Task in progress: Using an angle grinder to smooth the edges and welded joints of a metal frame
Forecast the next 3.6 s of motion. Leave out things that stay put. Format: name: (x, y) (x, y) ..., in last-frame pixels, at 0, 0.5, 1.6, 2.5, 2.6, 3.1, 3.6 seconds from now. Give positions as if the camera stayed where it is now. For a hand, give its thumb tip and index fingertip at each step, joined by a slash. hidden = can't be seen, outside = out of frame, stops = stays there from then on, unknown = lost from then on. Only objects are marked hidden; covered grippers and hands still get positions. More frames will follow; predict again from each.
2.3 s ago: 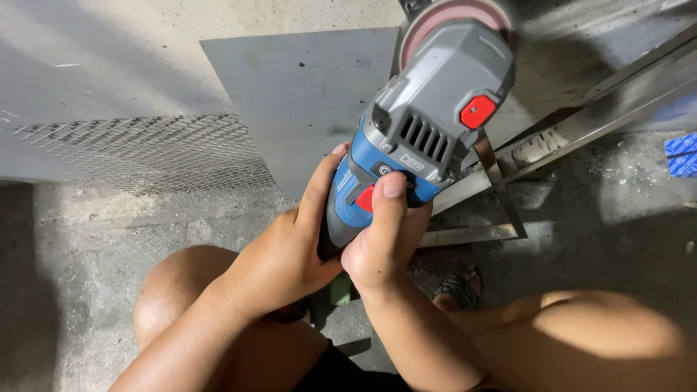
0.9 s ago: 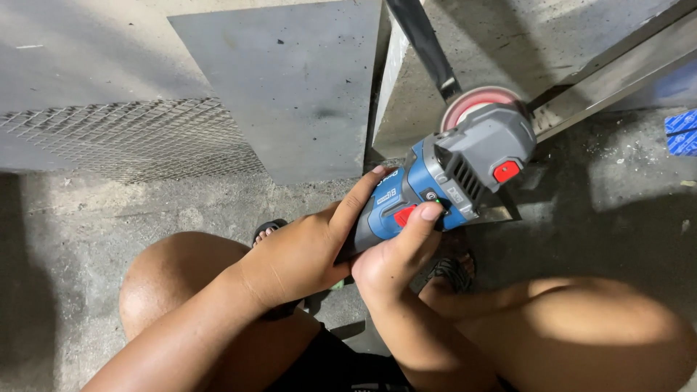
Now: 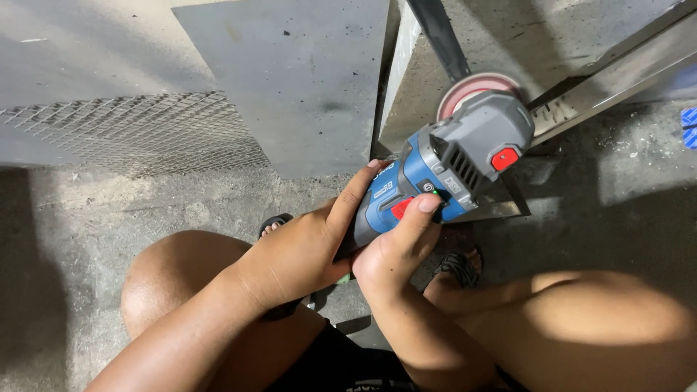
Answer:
blue and grey angle grinder: (430, 174) (429, 171) (437, 171) (490, 193) (478, 202) (454, 208) (492, 219)
left hand: (349, 257)/(367, 162) (342, 259)/(363, 162) (354, 254)/(371, 161) (455, 350)/(456, 281) (490, 349)/(488, 288) (492, 346)/(489, 276) (514, 367)/(511, 315)
right hand: (435, 205)/(409, 166) (433, 207)/(416, 159) (444, 207)/(413, 164) (509, 243)/(457, 184) (493, 255)/(447, 201) (453, 253)/(460, 171) (479, 275)/(470, 228)

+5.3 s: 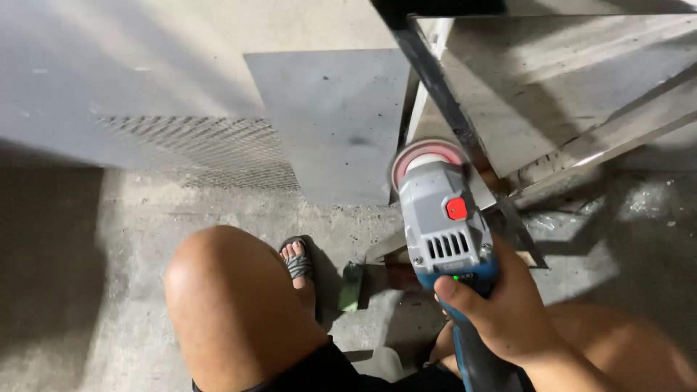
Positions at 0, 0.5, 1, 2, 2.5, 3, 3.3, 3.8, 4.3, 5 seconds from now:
blue and grey angle grinder: (449, 257) (468, 262) (436, 241) (424, 215) (420, 221) (422, 215) (424, 207) (421, 211) (427, 215) (432, 207)
right hand: (444, 287)/(448, 251) (459, 292)/(474, 225) (428, 272)/(451, 212) (418, 244)/(428, 192) (410, 246)/(418, 198) (412, 241)/(415, 203) (413, 234)/(418, 197) (412, 237)/(415, 204) (419, 240)/(418, 210) (425, 234)/(420, 210)

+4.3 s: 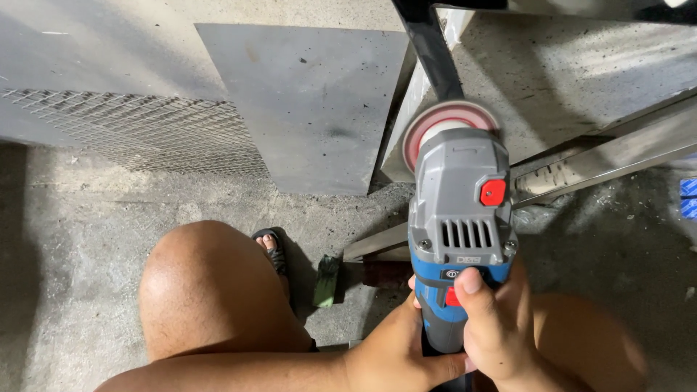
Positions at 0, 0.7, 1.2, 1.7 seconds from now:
right hand: (463, 277)/(452, 234) (478, 275)/(459, 237) stops

